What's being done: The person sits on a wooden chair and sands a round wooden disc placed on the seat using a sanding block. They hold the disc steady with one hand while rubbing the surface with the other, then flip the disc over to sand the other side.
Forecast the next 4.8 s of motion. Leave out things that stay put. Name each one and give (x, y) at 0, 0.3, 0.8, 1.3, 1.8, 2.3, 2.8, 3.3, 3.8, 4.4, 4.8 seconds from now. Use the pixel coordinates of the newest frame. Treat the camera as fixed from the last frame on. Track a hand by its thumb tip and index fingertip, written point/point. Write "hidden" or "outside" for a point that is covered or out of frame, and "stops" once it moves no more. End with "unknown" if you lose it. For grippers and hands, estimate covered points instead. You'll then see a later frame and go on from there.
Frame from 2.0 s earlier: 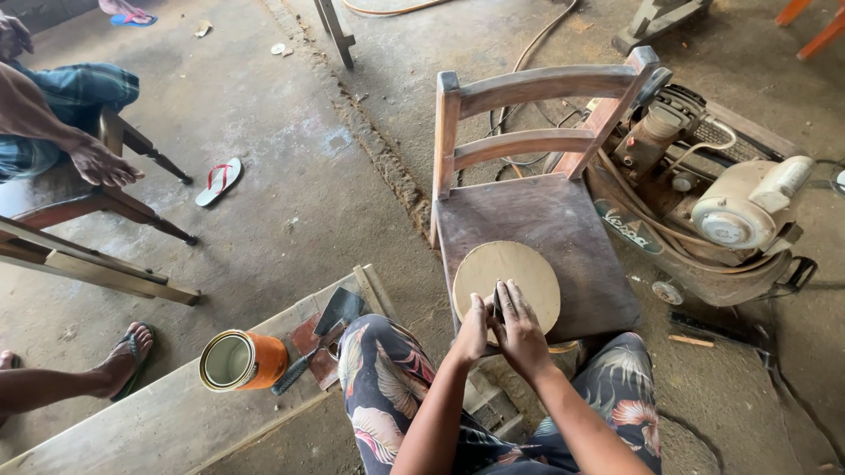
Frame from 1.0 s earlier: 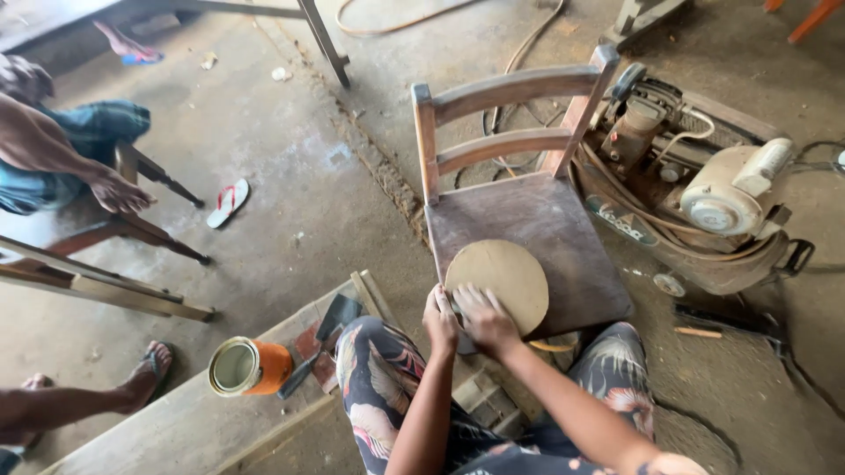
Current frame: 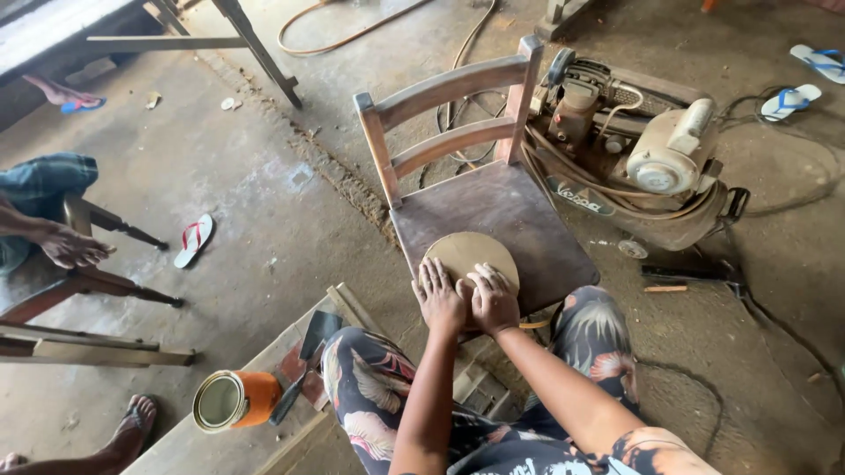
dark sanding block: hidden hidden (453, 310) (446, 311) (439, 311) (443, 295) (439, 308) (438, 294) hidden hidden hidden
left hand: (461, 280)/(436, 260) (450, 277)/(423, 255) (423, 286)/(431, 284) (431, 292)/(424, 289) (423, 284)/(420, 285) (430, 303)/(430, 299) (425, 303)/(429, 306) (472, 307)/(418, 303) (466, 310)/(418, 306) (469, 305)/(422, 304) (469, 306)/(424, 306)
right hand: (476, 287)/(468, 272) (467, 287)/(466, 271) (452, 314)/(447, 287) (445, 318)/(440, 298) (438, 328)/(425, 305) (440, 305)/(424, 294) (458, 313)/(425, 297) (454, 325)/(423, 298) (426, 269)/(410, 258) (426, 261)/(419, 256) (429, 266)/(419, 256)

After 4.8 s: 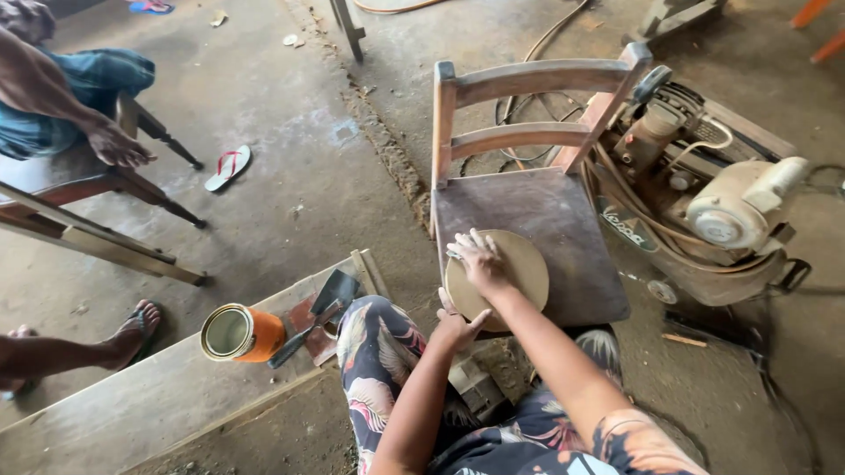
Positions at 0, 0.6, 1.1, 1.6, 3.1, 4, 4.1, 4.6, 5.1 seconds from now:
dark sanding block: hidden hidden hidden hidden (470, 305) (457, 289) (463, 301) (449, 282) (451, 283)
left hand: (491, 311)/(444, 298) (470, 323)/(438, 284) (480, 325)/(435, 283) (481, 320)/(438, 285) (478, 318)/(442, 295) (459, 307)/(444, 298) (461, 300)/(434, 286) (462, 298)/(440, 278) (461, 316)/(443, 293)
right hand: (458, 259)/(451, 246) (478, 249)/(479, 228) (443, 288)/(457, 249) (450, 291)/(460, 259) (462, 324)/(463, 295) (449, 307)/(452, 278) (452, 321)/(456, 293) (441, 302)/(445, 274) (445, 303)/(450, 269)

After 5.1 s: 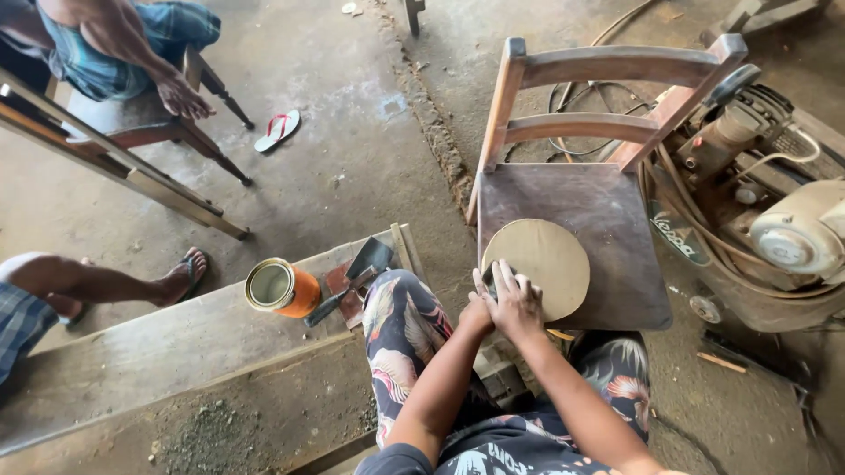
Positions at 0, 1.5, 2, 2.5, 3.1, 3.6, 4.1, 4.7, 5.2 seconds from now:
dark sanding block: (492, 277) (495, 246) (496, 248) (506, 263) (496, 245) (508, 273) (503, 293) (515, 284) (515, 282)
left hand: (498, 312)/(481, 285) (510, 318)/(479, 280) (477, 263)/(468, 287) (482, 287)/(475, 278) (494, 300)/(472, 273) (496, 296)/(471, 273) (503, 313)/(476, 280) (504, 301)/(474, 276) (499, 303)/(475, 271)
right hand: (484, 296)/(494, 263) (476, 270)/(493, 236) (486, 265)/(493, 241) (491, 277)/(496, 248) (485, 257)/(491, 231) (490, 294)/(496, 265) (493, 311)/(500, 279) (496, 303)/(510, 271) (494, 303)/(502, 274)

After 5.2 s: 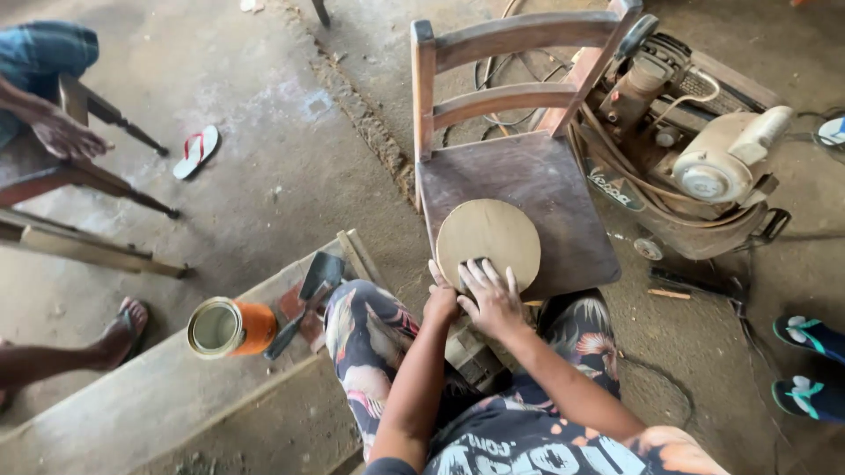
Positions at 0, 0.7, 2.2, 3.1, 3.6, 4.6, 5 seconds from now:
dark sanding block: (473, 272) (482, 298) (442, 253) (459, 245) (478, 276) (483, 207) (488, 273)
left hand: (462, 295)/(432, 268) (462, 297)/(433, 271) (471, 310)/(439, 288) (469, 305)/(426, 269) (472, 305)/(426, 268) stops
right hand: (456, 297)/(458, 266) (478, 319)/(468, 295) (437, 269)/(431, 250) (461, 258)/(455, 236) (480, 290)/(476, 265) (480, 220)/(482, 199) (489, 285)/(486, 262)

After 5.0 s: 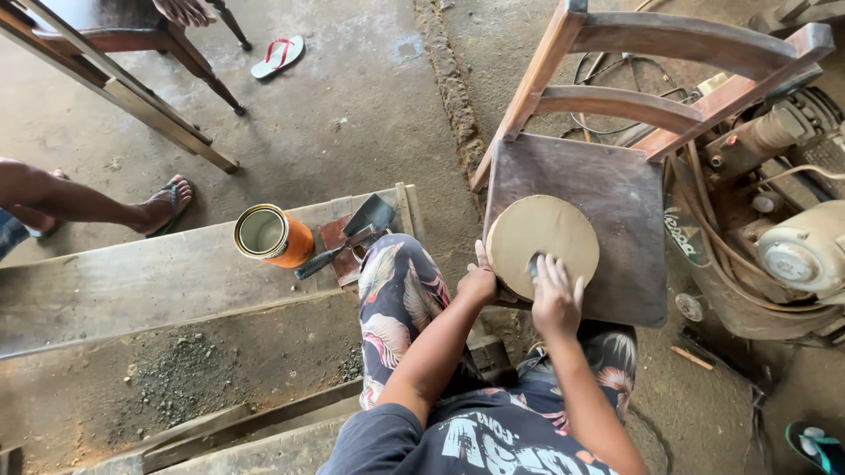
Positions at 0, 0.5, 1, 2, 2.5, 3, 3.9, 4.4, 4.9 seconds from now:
round wooden disc: (543, 248) (543, 242) (544, 247) (539, 244) (542, 243) (543, 244) (545, 246) (548, 243) (563, 221)
dark sanding block: (539, 267) (539, 288) (558, 246) (573, 264) (529, 299) (510, 287) (612, 230) (612, 229) (640, 199)
left hand: (513, 294)/(475, 245) (490, 274)/(475, 238) (516, 300)/(479, 247) (503, 295)/(475, 239) (515, 304)/(481, 235) (503, 297)/(487, 232) (501, 278)/(489, 216) (520, 209)/(494, 204) (515, 197)/(499, 193)
right hand: (536, 278)/(540, 256) (532, 305)/(539, 280) (549, 262)/(556, 237) (559, 277)/(576, 259) (538, 314)/(525, 292) (515, 308)/(503, 291) (625, 231)/(626, 227) (622, 229)/(622, 230) (647, 204)/(631, 210)

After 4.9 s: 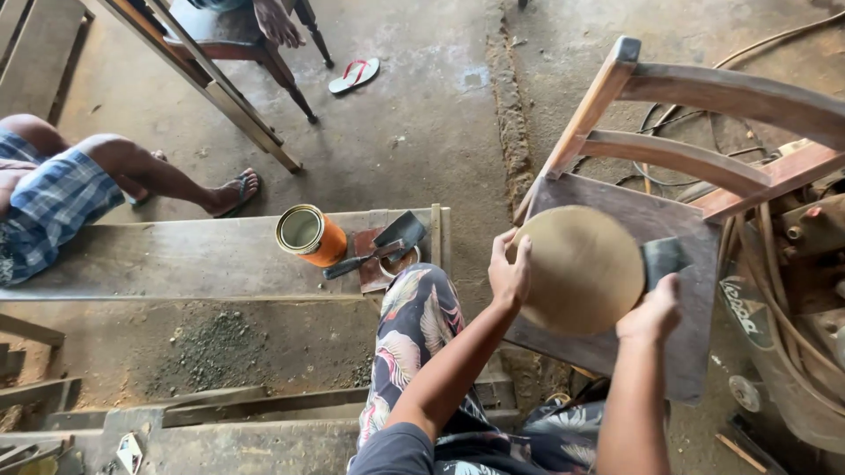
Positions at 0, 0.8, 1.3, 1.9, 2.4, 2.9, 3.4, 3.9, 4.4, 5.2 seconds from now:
round wooden disc: (576, 269) (559, 301) (556, 300) (549, 303) (554, 303) (569, 300) (564, 300) (563, 302) (560, 301) (558, 293)
dark sanding block: (664, 260) (628, 319) (628, 326) (606, 314) (508, 263) (522, 263) (516, 279) (510, 275) (530, 309) (528, 334)
left hand: (528, 237)/(515, 231) (511, 251)/(510, 262) (513, 257)/(501, 262) (481, 270)/(487, 266) (492, 278)/(511, 277) (504, 284)/(522, 287) (499, 285)/(513, 281) (499, 283)/(515, 284) (497, 284)/(513, 282) (516, 266)/(530, 257)
right hand: (670, 267)/(654, 270) (621, 326)/(600, 307) (617, 329)/(619, 334) (604, 331)/(606, 328) (520, 281)/(510, 259) (552, 281)/(524, 253) (539, 288)/(516, 272) (530, 285)/(514, 269) (508, 328)/(536, 303) (511, 355)/(522, 325)

